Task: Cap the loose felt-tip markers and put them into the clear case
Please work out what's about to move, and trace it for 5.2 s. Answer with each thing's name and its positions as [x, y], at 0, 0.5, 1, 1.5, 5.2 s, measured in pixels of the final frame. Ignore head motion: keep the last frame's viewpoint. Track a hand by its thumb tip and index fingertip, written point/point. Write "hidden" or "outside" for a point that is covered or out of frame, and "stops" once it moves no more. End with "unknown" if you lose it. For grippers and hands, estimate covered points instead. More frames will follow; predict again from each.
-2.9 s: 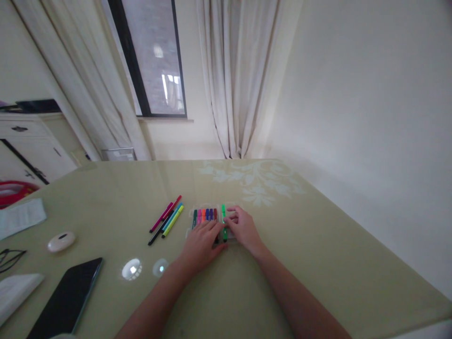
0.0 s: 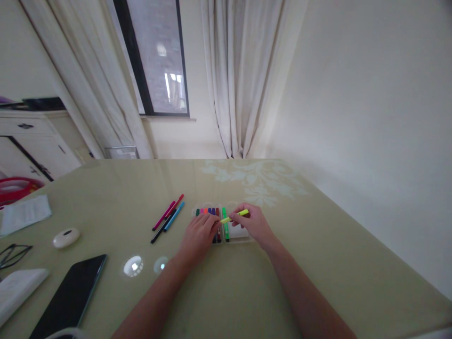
yellow marker: [233, 218] [233, 215] [231, 222] [231, 223] [222, 225]
left hand: [220, 224]/[219, 225] [224, 228]/[226, 227] [230, 243]/[233, 226] [230, 243]/[234, 231] [232, 244]/[233, 234]
right hand: [229, 214]/[233, 216] [233, 206]/[234, 209] [230, 219]/[230, 212] [231, 222]/[229, 225] [247, 228]/[244, 218]

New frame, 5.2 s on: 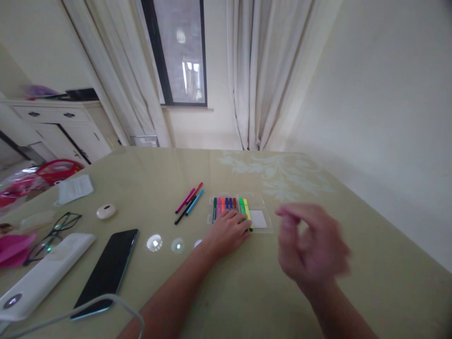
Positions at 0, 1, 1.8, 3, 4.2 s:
right hand: [276, 219]/[272, 209] [247, 213]/[249, 209] [246, 212]/[249, 211] [249, 211]/[251, 209] [250, 214]/[243, 214]

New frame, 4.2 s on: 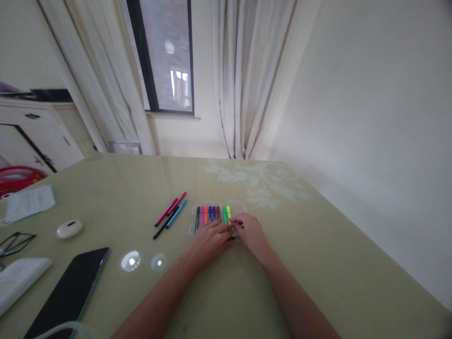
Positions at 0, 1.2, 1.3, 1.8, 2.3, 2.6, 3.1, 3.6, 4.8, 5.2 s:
light blue marker: [177, 214] [225, 216] [228, 216] [231, 216] [242, 213] [239, 218] [234, 224] stops
black marker: [165, 224] [165, 224] [165, 224] [165, 224] [165, 224] [165, 224] [165, 224] [165, 224] [224, 218] [230, 219]
left hand: [230, 242]/[232, 238] [220, 219]/[220, 218] [226, 225]/[226, 222] [228, 226]/[230, 221] [232, 237]/[233, 222] [229, 243]/[237, 232] [230, 244]/[239, 232] [232, 242]/[240, 231] [222, 222]/[224, 219] [224, 225]/[227, 220]
right hand: [233, 223]/[227, 223] [229, 216]/[226, 218] [230, 214]/[226, 220] [233, 213]/[230, 214] [243, 208]/[239, 205] [239, 213]/[237, 212] [235, 220]/[232, 216] [235, 223]/[230, 223] [228, 217]/[226, 223] [241, 208]/[236, 209]

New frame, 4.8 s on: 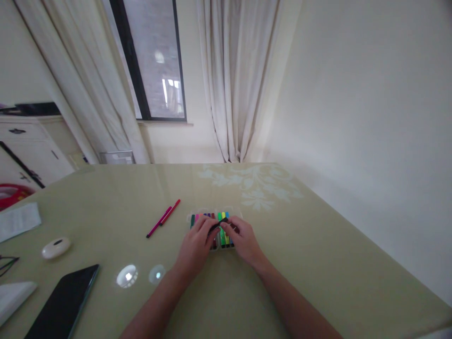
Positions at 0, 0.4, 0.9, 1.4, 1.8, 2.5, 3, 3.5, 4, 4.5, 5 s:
black marker: [218, 224] [224, 224] [236, 229] [235, 223] [240, 219] [235, 226] stops
red marker: [170, 213] [170, 213] [170, 213] [170, 213] [170, 213] [170, 213] [170, 213] [170, 213] [170, 213] [171, 214] [204, 209]
left hand: [217, 228]/[219, 225] [219, 231]/[222, 226] [225, 243]/[232, 238] [233, 250]/[240, 243] [229, 250]/[234, 236] [227, 249]/[234, 237] [227, 251]/[237, 237] [227, 252]/[239, 237] [223, 238]/[225, 232] [172, 217]/[168, 217] [199, 216]/[198, 217]
right hand: [223, 222]/[221, 229] [235, 212]/[230, 214] [233, 215]/[230, 215] [233, 215]/[230, 211] [238, 213]/[239, 208] [233, 220]/[233, 215] [234, 224]/[232, 226] [235, 223]/[231, 225] [235, 221]/[232, 223] [238, 215]/[236, 217] [233, 215]/[232, 218]

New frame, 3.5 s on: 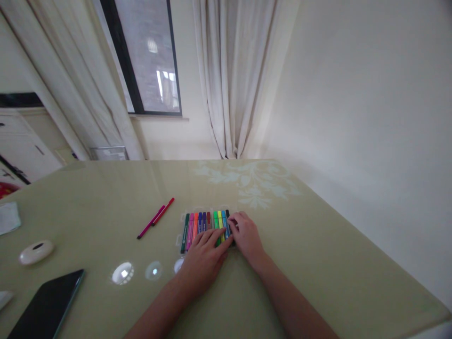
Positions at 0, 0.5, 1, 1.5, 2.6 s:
red marker: [163, 212] [163, 212] [164, 213] [199, 208] [233, 227]
left hand: [222, 251]/[235, 236] [218, 238]/[220, 231] [165, 216]/[162, 216] [193, 215]/[192, 216] [227, 249]/[236, 237]
right hand: [231, 222]/[227, 223] [231, 220]/[228, 222] [234, 213]/[232, 215] [228, 214]/[227, 217] [234, 220]/[231, 215]

